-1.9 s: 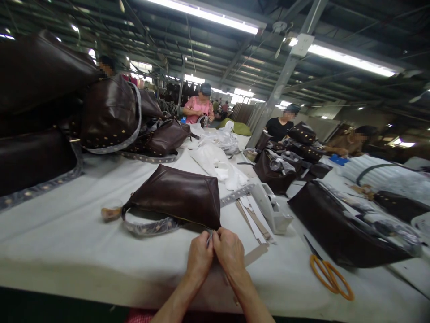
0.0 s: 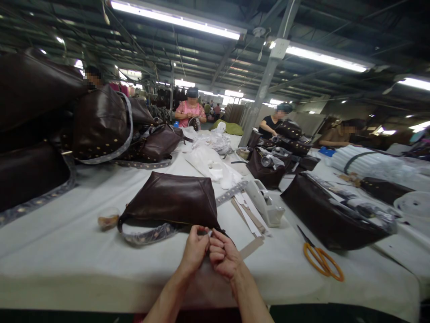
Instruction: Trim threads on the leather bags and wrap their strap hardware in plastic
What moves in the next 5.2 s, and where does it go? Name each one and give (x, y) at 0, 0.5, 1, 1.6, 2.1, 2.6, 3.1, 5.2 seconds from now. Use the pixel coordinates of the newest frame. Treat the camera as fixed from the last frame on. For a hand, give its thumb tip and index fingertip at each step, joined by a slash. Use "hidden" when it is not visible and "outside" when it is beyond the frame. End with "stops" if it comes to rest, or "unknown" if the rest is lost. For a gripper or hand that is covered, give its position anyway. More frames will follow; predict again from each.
dark brown leather bag with gold zipper and buckle strap: (175, 201) (176, 202) (178, 205) (186, 192) (189, 192) (188, 194) (192, 203) hidden
left hand: (210, 235)/(205, 232) (212, 235)/(208, 235) (115, 242)/(124, 234) (148, 220)/(151, 221) (142, 226)/(152, 219) (223, 294)/(230, 275) outside/(216, 299) (224, 182)/(225, 184)
right hand: (210, 226)/(212, 235) (207, 224)/(209, 235) (234, 248)/(232, 243) (222, 226)/(220, 227) (225, 223)/(223, 218) (219, 240)/(219, 222) (217, 234)/(213, 235) unknown

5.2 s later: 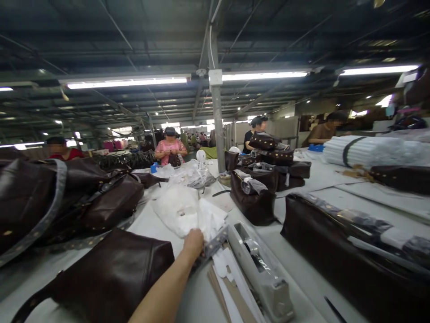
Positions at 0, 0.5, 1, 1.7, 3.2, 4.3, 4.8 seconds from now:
dark brown leather bag with gold zipper and buckle strap: hidden hidden (104, 312) outside outside outside outside
small translucent plastic sheet: hidden (191, 222) outside hidden hidden hidden hidden
left hand: (197, 238)/(201, 239) (197, 221)/(196, 227) outside unknown

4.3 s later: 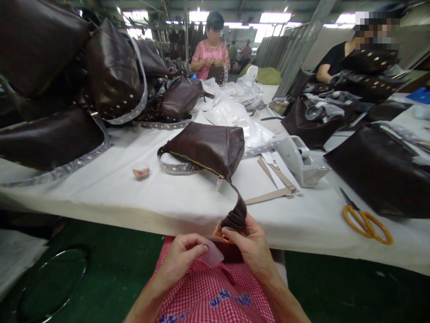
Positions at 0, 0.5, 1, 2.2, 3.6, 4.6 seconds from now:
small translucent plastic sheet: (212, 254) (214, 248) (216, 245) (213, 255) (214, 251) (209, 259)
left hand: (211, 248)/(214, 254) (211, 249)/(210, 252) (214, 245)/(212, 248) (215, 249)/(211, 252) (214, 251)/(214, 252) (215, 239)/(217, 242)
right hand: (221, 229)/(225, 218) (227, 228)/(228, 220) (226, 229)/(225, 220) (227, 233)/(223, 225) (226, 234)/(222, 227) (216, 233)/(214, 226)

